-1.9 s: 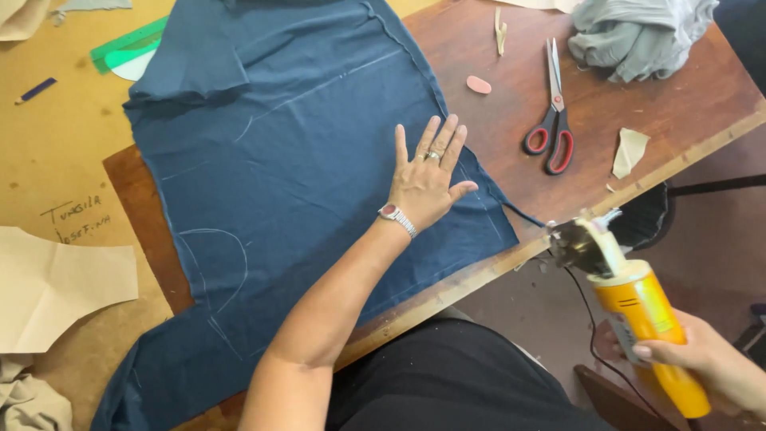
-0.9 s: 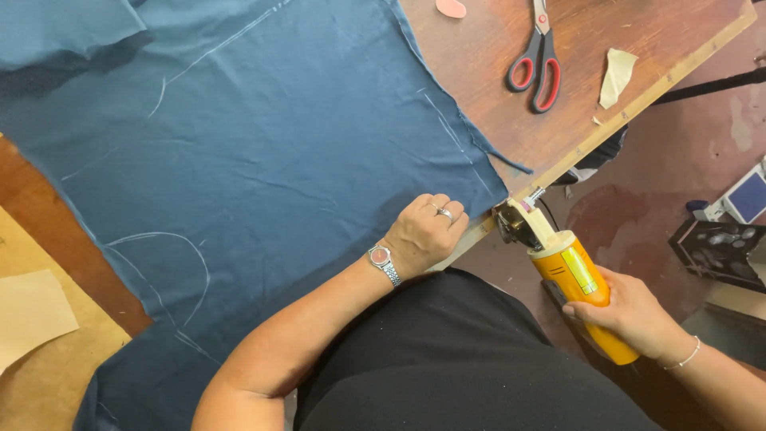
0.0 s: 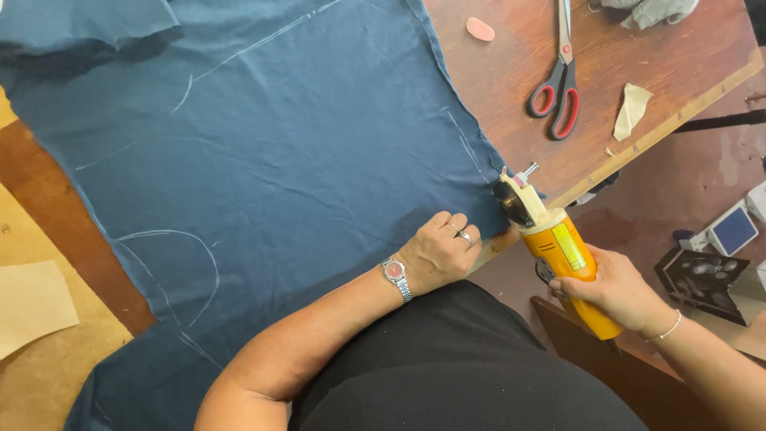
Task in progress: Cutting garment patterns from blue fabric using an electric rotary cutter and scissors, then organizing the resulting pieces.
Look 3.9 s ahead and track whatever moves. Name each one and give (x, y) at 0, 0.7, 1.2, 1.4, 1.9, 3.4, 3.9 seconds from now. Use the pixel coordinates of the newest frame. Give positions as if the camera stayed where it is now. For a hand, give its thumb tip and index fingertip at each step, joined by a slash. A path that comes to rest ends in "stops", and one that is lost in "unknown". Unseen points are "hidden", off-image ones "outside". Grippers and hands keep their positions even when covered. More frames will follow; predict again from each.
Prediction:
yellow electric rotary cutter: (559, 249) (535, 197) (511, 152) (501, 134) (474, 82) outside outside
chalk-marked blue fabric panel: (287, 168) (274, 166) (272, 161) (271, 164) (263, 173) (272, 172) (280, 166)
left hand: (459, 227)/(457, 256) (457, 230)/(456, 256) (464, 231)/(457, 257) (481, 242)/(465, 250) (467, 232)/(459, 252) (476, 229)/(461, 249) (492, 219)/(466, 224)
right hand: (555, 283)/(560, 273) (529, 226)/(537, 223) (506, 182)/(509, 178) (487, 164)/(497, 162) (471, 110)/(473, 108) outside outside

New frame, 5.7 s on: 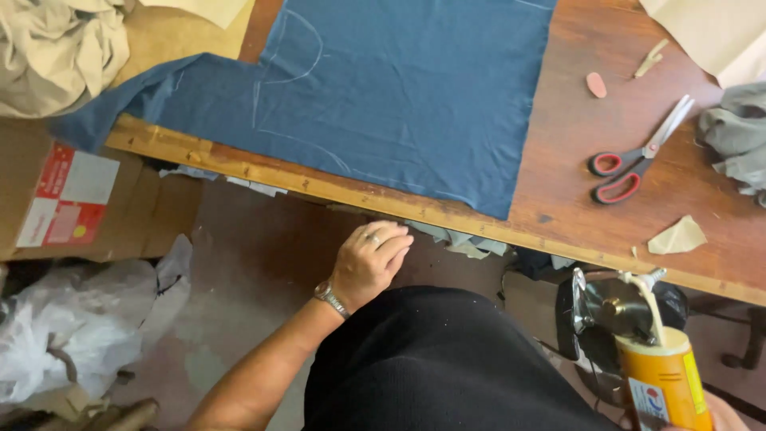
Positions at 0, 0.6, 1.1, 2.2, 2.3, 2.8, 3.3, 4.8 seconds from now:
yellow electric rotary cutter: hidden (659, 246) (637, 225) (610, 211) (622, 210) (611, 209) (588, 205) (447, 172)
chalk-marked blue fabric panel: (401, 84) (401, 84) (463, 121) (459, 114) (456, 114) (458, 111) (444, 105) (408, 66)
left hand: (409, 247)/(412, 238) (475, 249)/(483, 249) (493, 228)/(502, 233) (495, 232)/(503, 239) (496, 230)/(502, 237) (494, 230)/(502, 234) (499, 229)/(502, 242) (512, 237)/(508, 235)

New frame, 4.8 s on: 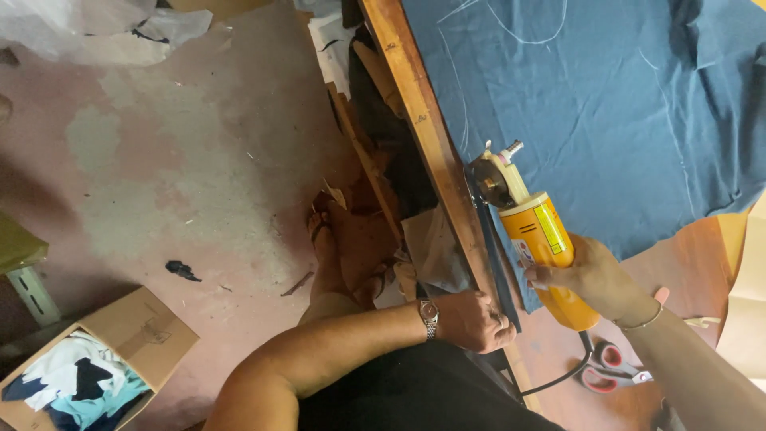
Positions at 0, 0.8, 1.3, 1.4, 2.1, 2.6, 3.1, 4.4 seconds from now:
yellow electric rotary cutter: (536, 237) (524, 224) (517, 258) (510, 254) (484, 240) (490, 211) (499, 181) (491, 57)
chalk-marked blue fabric panel: (574, 126) (578, 121) (578, 121) (578, 121) (578, 121) (578, 108) (570, 104) (574, 112)
left hand: (508, 330)/(505, 325) (404, 192)/(405, 199) (449, 106)/(439, 119) (452, 95)/(444, 113) (439, 72)/(432, 91) (442, 64)/(425, 85) (434, 54)/(420, 82) (438, 106)/(429, 104)
right hand: (533, 275)/(534, 265) (516, 266)/(522, 257) (503, 292)/(499, 278) (495, 286)/(495, 276) (456, 260)/(466, 273) (465, 232)/(471, 239) (476, 207)/(486, 206) (458, 94)/(480, 104)

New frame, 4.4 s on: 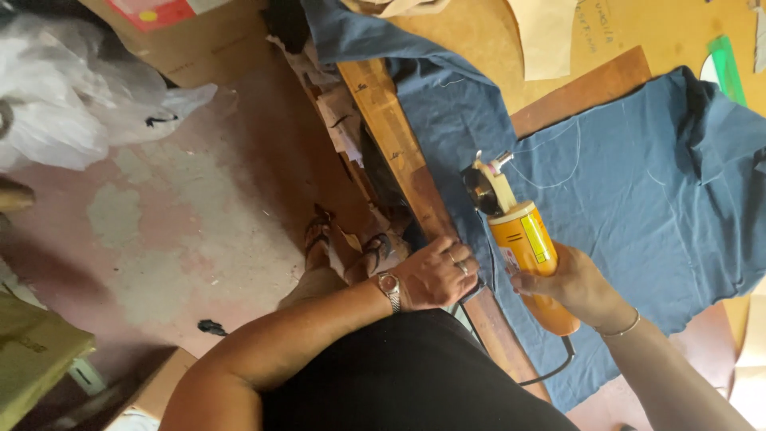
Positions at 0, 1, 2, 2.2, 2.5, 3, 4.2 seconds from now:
yellow electric rotary cutter: (523, 239) (452, 283) (467, 225) (489, 201) (525, 163) (501, 338) outside
long blue fabric offcut: (437, 108) (402, 141) (388, 155) (391, 158) (390, 157) (398, 86) (370, 40)
left hand: (479, 284)/(468, 274) (431, 160)/(427, 175) (434, 155)/(418, 167) (433, 160)/(412, 168) (436, 149)/(423, 158) (512, 100)/(571, 69) (606, 365)/(647, 339)
right hand: (498, 282)/(515, 274) (419, 301)/(428, 302) (436, 222)/(439, 234) (455, 189)/(457, 208) (495, 152)/(492, 173) (491, 352)/(474, 318) outside

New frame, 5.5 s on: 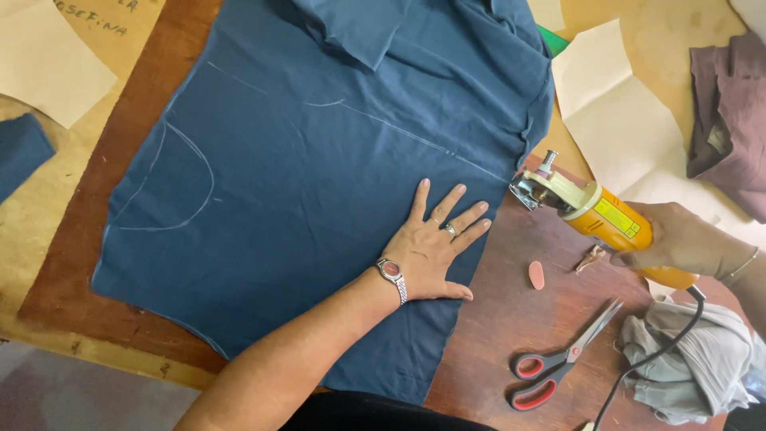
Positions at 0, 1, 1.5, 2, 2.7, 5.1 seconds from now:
yellow electric rotary cutter: (604, 218) (574, 191) (550, 170) (510, 142) (430, 93) hidden
left hand: (475, 297)/(491, 221) (472, 296)/(489, 220) (471, 296)/(488, 220) (468, 297)/(485, 218) (462, 295)/(480, 216) (304, 355)/(344, 286)
right hand: (616, 261)/(604, 229) (588, 237)/(576, 207) (562, 215)/(551, 185) (523, 185)/(514, 154) (443, 137)/(439, 105) unknown

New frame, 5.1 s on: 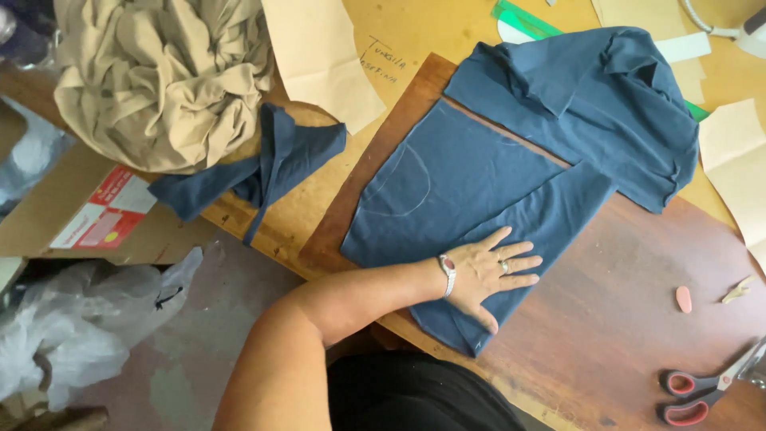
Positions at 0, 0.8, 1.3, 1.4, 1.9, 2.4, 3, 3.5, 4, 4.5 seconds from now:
yellow electric rotary cutter: hidden hidden hidden hidden outside outside (388, 410) (402, 397) (384, 413) (379, 398)
chalk-marked blue fabric panel: (467, 215) (552, 270) (542, 265) (519, 262) (525, 254) (505, 238) (505, 247) (505, 238) (498, 235) (495, 238)
left hand: (496, 329)/(533, 278) (651, 309)/(680, 268) (528, 238)/(529, 182) (512, 233)/(507, 171) (539, 248)/(568, 207) (422, 252)/(404, 265) (419, 265)/(412, 269) (415, 256)/(412, 268) (411, 251)/(402, 266) (404, 242)/(400, 261)

